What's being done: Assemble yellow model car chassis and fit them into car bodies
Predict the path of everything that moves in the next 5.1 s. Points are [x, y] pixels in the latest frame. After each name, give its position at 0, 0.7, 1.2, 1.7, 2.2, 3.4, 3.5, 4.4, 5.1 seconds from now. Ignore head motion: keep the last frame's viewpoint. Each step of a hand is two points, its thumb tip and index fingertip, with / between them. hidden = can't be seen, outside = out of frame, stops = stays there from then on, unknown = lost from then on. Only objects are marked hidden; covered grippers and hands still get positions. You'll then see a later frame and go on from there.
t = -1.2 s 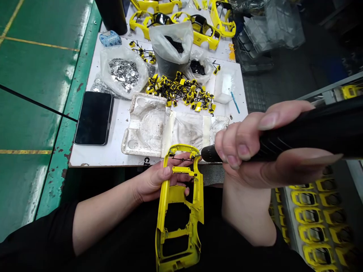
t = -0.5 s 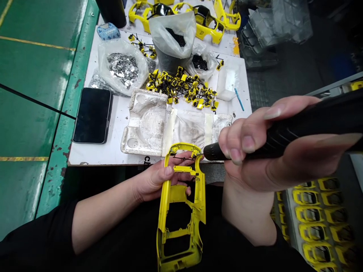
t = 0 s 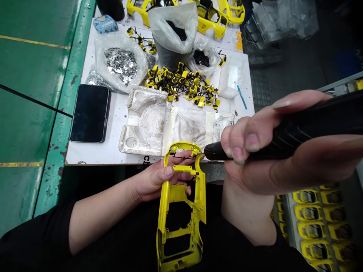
yellow model car body: [181, 205] [181, 204] [181, 204] [181, 204] [183, 204] [192, 155] [189, 149] [182, 134] [182, 135]
black electric screwdriver: [298, 130] [294, 131] [293, 129] [293, 130] [292, 74] outside stops
left hand: [171, 169]/[193, 155] [171, 169]/[192, 155] [173, 169]/[194, 154] [173, 170]/[193, 154] [176, 159]/[196, 154] [191, 172]/[173, 106] [199, 167]/[171, 101] [153, 158]/[142, 151] [149, 150]/[138, 159]

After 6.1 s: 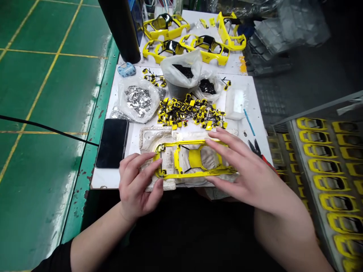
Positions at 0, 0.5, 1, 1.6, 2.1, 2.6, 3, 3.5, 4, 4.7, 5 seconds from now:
thin blue brush: [249, 122] [249, 122] [255, 123] [289, 158] [218, 168] [204, 168] [202, 167] [203, 167] [220, 161] [199, 154] [199, 154]
left hand: [158, 178]/[162, 162] [157, 175]/[160, 161] [157, 175]/[161, 162] [160, 176]/[162, 162] [166, 182]/[163, 164] stops
right hand: [210, 173]/[203, 142] [248, 134]/[247, 124] [246, 141]/[252, 129] [323, 172]/[322, 165] [237, 167]/[238, 163] [222, 165]/[225, 162] [220, 165]/[224, 162] [220, 165]/[224, 162] [239, 160]/[245, 160] [214, 155]/[220, 154] [216, 156]/[223, 154]

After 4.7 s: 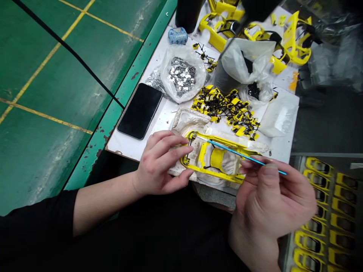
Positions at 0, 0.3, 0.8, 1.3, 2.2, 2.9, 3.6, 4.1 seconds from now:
thin blue brush: [241, 155] [241, 155] [242, 156] [239, 154] [329, 152] [297, 137] [289, 140] [289, 140]
left hand: [191, 171]/[196, 151] [191, 170]/[195, 151] [191, 171]/[195, 150] [190, 170]/[197, 151] [182, 163]/[194, 149] [181, 161]/[192, 148] [181, 161]/[190, 149] [182, 162]/[188, 149]
right hand: [263, 162]/[271, 163] [265, 164]/[273, 165] [266, 163]/[272, 164] [262, 162]/[271, 162] [344, 161]/[348, 162] [295, 147]/[297, 144] [283, 157]/[296, 150] [257, 166]/[259, 162]

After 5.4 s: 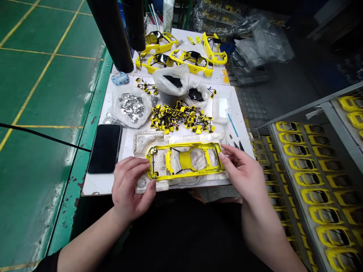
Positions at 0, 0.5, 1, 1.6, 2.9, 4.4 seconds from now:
metal tweezers: [237, 150] [237, 150] [252, 160] [298, 154] [183, 177] [156, 173]
tiny silver mirror piece: hidden hidden hidden hidden [167, 179] [154, 177]
left hand: [152, 179]/[151, 167] [123, 158]/[121, 148] [136, 118]/[131, 117] [130, 110]/[132, 99] [166, 181]/[167, 179] [151, 184]/[152, 177]
right hand: [219, 154]/[220, 146] [241, 152]/[238, 152] [231, 160]/[234, 167] [250, 154]/[254, 151] [184, 181]/[181, 180] [168, 173]/[176, 181]

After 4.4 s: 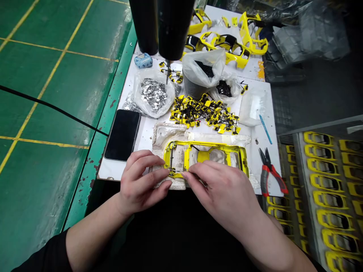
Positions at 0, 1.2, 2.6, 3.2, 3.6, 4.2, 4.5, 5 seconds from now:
metal tweezers: [186, 175] [215, 167] [223, 168] [217, 165] [213, 166] [210, 165] [209, 164] [203, 154]
tiny silver mirror piece: hidden hidden [168, 106] [200, 162] [201, 164] [199, 163] [197, 162] [189, 152]
left hand: [167, 180]/[170, 173] [163, 139]/[164, 139] [168, 111]/[167, 104] [199, 162]/[196, 161] [201, 166]/[199, 165] [198, 165]/[200, 167] [196, 163]/[200, 164] [188, 170]/[185, 142]
right hand: [186, 172]/[193, 181] [217, 167]/[215, 168] [224, 168]/[221, 168] [217, 170]/[216, 168] [212, 168]/[211, 170] [210, 168]/[209, 169] [208, 167]/[209, 168] [209, 156]/[204, 157]

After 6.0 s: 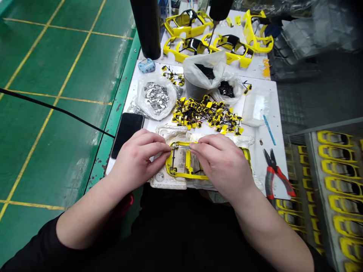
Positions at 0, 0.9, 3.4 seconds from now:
left hand: [170, 153]/[172, 152] [171, 154]/[174, 151] [235, 95]/[232, 84]
right hand: [195, 149]/[190, 148] [194, 149]/[191, 149] outside

